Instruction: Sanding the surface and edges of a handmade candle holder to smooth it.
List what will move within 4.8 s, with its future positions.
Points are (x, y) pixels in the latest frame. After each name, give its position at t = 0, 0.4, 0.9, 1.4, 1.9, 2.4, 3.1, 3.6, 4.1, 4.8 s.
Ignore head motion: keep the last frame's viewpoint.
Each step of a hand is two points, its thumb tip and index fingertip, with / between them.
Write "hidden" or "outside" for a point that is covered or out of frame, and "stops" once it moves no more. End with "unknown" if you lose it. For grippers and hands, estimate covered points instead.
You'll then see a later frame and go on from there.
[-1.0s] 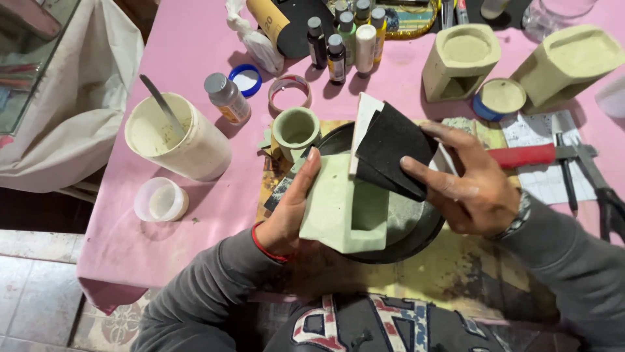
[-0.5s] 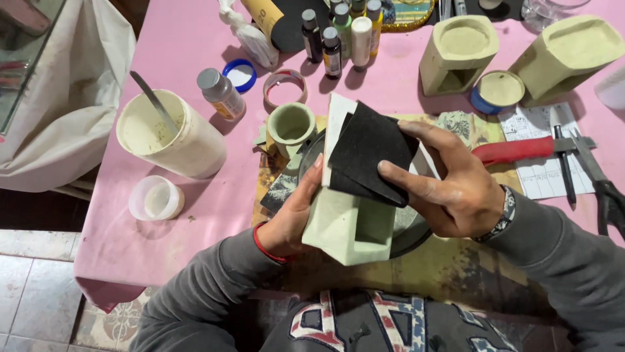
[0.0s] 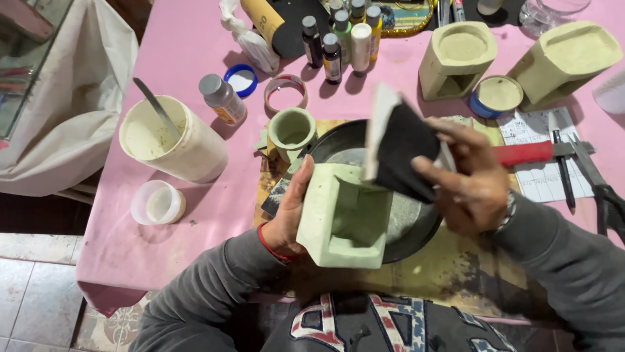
pale green candle holder: (344, 215) (322, 220) (336, 203) (341, 191) (346, 199) (343, 202) (343, 202) (348, 201) (349, 200) (349, 206)
sanding block wrapped in black sandpaper: (402, 147) (412, 120) (426, 128) (407, 152) (396, 153) (377, 167) (369, 167) (382, 151) (389, 154) (383, 154)
left hand: (306, 158)/(358, 176) (267, 155)/(363, 176) (291, 196)/(333, 169) (338, 223)/(338, 146) (343, 229)/(345, 155) (351, 220)/(343, 157) (354, 224)/(337, 155) (350, 227)/(341, 159) (340, 239)/(344, 155) (327, 251)/(350, 158)
right hand: (448, 176)/(417, 161) (446, 163)/(426, 135) (468, 161)/(435, 130) (454, 177)/(417, 158) (425, 181)/(404, 152) (421, 216)/(393, 177) (409, 214)/(384, 180) (419, 198)/(394, 160) (424, 194)/(401, 158) (427, 199)/(400, 162)

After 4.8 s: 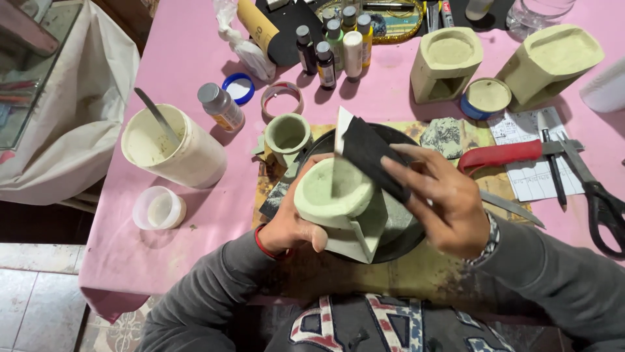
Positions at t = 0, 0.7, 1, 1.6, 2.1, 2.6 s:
sanding block wrapped in black sandpaper: (372, 154) (371, 150) (368, 160) (372, 153) (357, 177) (358, 166)
left hand: (318, 248)/(341, 160) (329, 244)/(345, 160) (321, 247)/(343, 166) (317, 240)/(340, 157) (333, 236)/(339, 156) (353, 220)/(330, 154)
right hand: (416, 197)/(388, 162) (413, 190)/(387, 155) (416, 201)/(383, 167) (413, 190)/(386, 156) (408, 226)/(374, 190) (400, 210)/(372, 180)

